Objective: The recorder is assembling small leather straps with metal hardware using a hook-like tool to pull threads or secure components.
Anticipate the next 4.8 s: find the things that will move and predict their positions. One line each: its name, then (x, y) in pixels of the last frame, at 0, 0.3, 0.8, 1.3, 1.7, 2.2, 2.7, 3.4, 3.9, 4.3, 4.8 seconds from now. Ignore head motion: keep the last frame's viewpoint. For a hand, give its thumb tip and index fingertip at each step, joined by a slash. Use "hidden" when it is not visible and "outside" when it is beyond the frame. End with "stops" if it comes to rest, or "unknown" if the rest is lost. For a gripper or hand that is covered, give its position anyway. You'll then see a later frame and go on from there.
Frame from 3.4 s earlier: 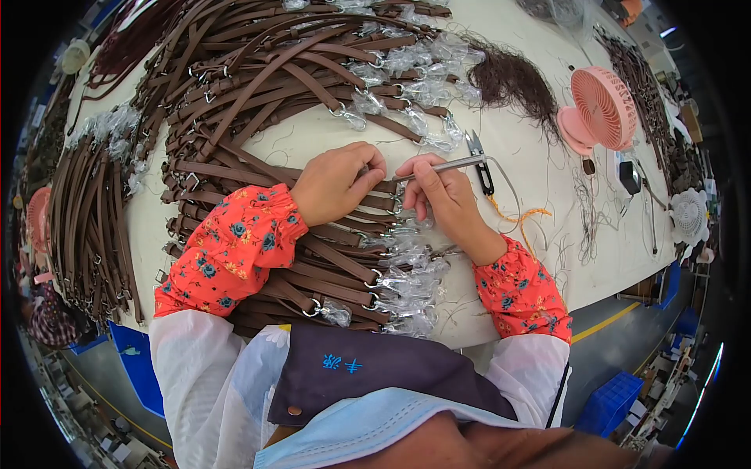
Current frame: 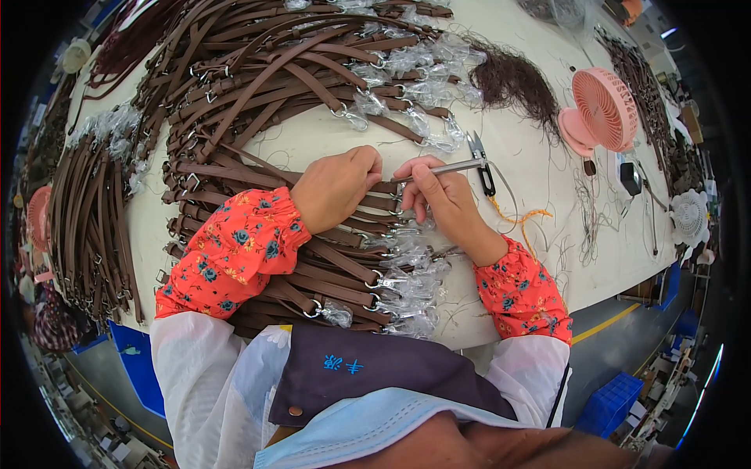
silver pen-shaped tool with cord: (449, 169) (449, 169) (432, 204) (432, 212) (441, 200) (470, 184) (468, 177) (479, 170) (476, 164) stops
brown leather strap with clasp: (268, 181) (266, 181) (294, 220) (299, 207) (317, 184) stops
bunch of brown leather straps: (293, 73) (293, 73) (293, 73) (293, 73) (287, 58) (271, 45) (260, 134) (271, 57) (305, 40) (294, 8) (312, 62)
left hand: (373, 179)/(370, 167) (369, 172)/(365, 162) (341, 186)/(351, 173) (298, 100)/(298, 46) (305, 85)/(308, 42) (258, 53)/(277, 14) (251, 142)/(284, 116) (282, 73)/(302, 43) (338, 49)/(363, 30) (327, 20)/outside (333, 93)/(329, 49)
right hand: (420, 163)/(398, 181) (421, 164)/(399, 180) (403, 201)/(387, 188) (400, 209)/(385, 195) (415, 188)/(403, 169) (447, 170)/(455, 150) (447, 160)/(453, 138) (461, 153)/(466, 131) (461, 151)/(462, 129) (461, 149)/(461, 127) (458, 147)/(456, 128)

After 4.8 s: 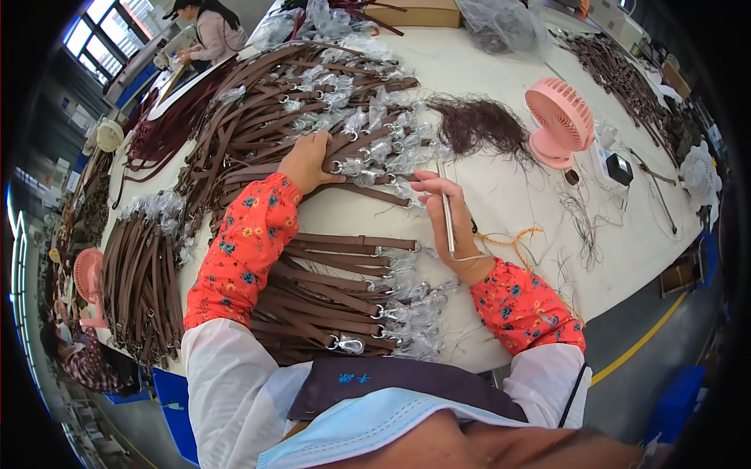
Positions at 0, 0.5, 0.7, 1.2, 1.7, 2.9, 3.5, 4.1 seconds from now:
bunch of brown leather straps: (311, 155) (295, 155) (281, 149) (293, 181) (294, 177) (294, 184) (295, 202) (298, 201)
left hand: (336, 176)/(325, 140) (309, 167)/(309, 143) (294, 165)/(294, 137) (299, 200)/(319, 158) (309, 203)/(312, 149) (306, 212)/(303, 155) (307, 229)/(300, 167) (311, 216)/(301, 184)
right hand: (428, 198)/(424, 184) (439, 192)/(434, 177) (443, 190)/(437, 174) (445, 189)/(439, 173) (445, 190)/(439, 174) (439, 191)/(433, 180) stops

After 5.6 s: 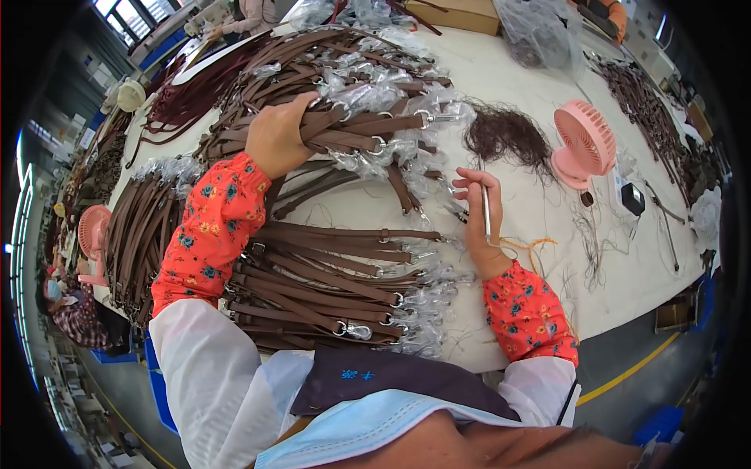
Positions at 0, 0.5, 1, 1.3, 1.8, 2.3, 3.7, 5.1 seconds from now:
silver pen-shaped tool with cord: (486, 204) (504, 196) (483, 200) (482, 205) (453, 237) (425, 258) (421, 286) (460, 240)
brown leather strap with clasp: (343, 232) (343, 232) (343, 232) (343, 232) (343, 232) (322, 230) hidden hidden
bunch of brown leather straps: (307, 129) (334, 188) (334, 165) (332, 144) (308, 163) (308, 163) (321, 166) (332, 176)
pile of brown leather straps: (323, 288) (323, 288) (323, 288) (323, 288) (323, 288) (302, 288) (316, 297) (330, 290)
left hand: (326, 142)/(320, 95) (333, 212)/(348, 163) (337, 180)/(344, 138) (336, 155)/(341, 115) (311, 308)/(342, 232) (327, 347)/(347, 279) (352, 198)/(362, 161) (345, 209)/(364, 181)
right hand: (475, 184)/(468, 172) (495, 177)/(488, 165) (473, 184)/(468, 174) (469, 185)/(463, 178) (434, 228)/(432, 224) (413, 255)/(407, 250) (402, 282)/(400, 278) (444, 239)/(442, 228)

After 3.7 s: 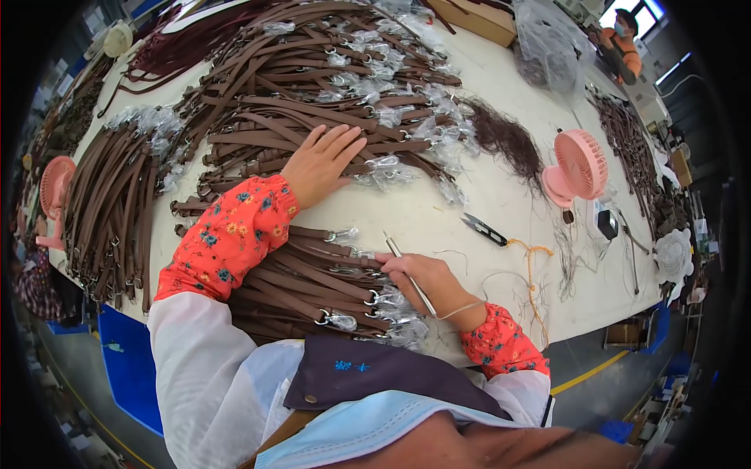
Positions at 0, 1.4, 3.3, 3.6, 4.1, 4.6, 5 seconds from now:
silver pen-shaped tool with cord: (412, 279) (454, 238) (427, 269) (413, 295) (430, 251) (440, 252) (440, 251)
bunch of brown leather straps: (319, 138) (328, 152) stops
pile of brown leather straps: (315, 283) (334, 279) stops
brown leather strap with clasp: hidden hidden (278, 212) (288, 204) (294, 212) stops
left hand: (345, 178)/(366, 141) (335, 188)/(361, 162) (352, 216)/(363, 201) (372, 204)/(382, 187) (380, 244)/(390, 225) (378, 233)/(377, 229) (362, 218)/(367, 211)
right hand: (392, 273)/(391, 268) (438, 234)/(439, 223) (418, 273)/(412, 263) (398, 294)/(396, 284) (414, 251)/(417, 241) (416, 253)/(421, 243) (422, 248)/(423, 238)

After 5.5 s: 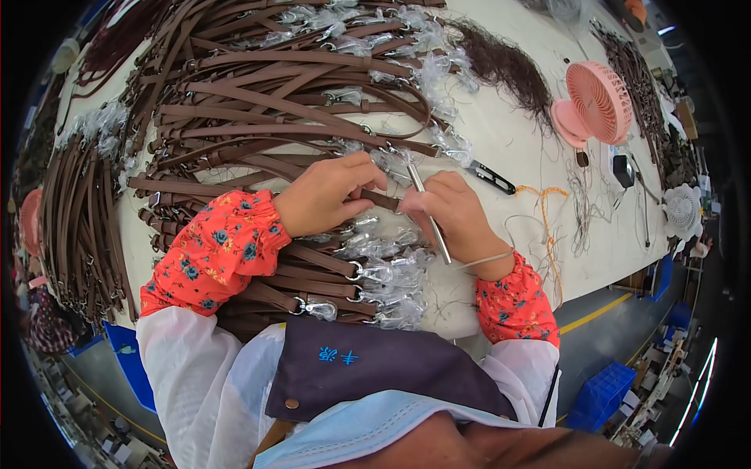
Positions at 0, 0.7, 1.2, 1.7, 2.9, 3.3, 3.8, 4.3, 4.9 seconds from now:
silver pen-shaped tool with cord: (429, 213) (468, 194) (479, 180) (461, 189) (452, 194) stops
left hand: (366, 205)/(376, 191) (381, 209)/(388, 207) (379, 215)/(391, 207) (372, 198)/(373, 193) (365, 211)/(367, 204) (363, 222)/(366, 216) (361, 229)/(363, 223) (370, 207)/(369, 196) (373, 199)/(372, 190)
right hand: (418, 211)/(413, 205) (453, 183)/(434, 165) (461, 168)/(434, 168) (439, 184)/(415, 189) (422, 191)/(404, 196) stops

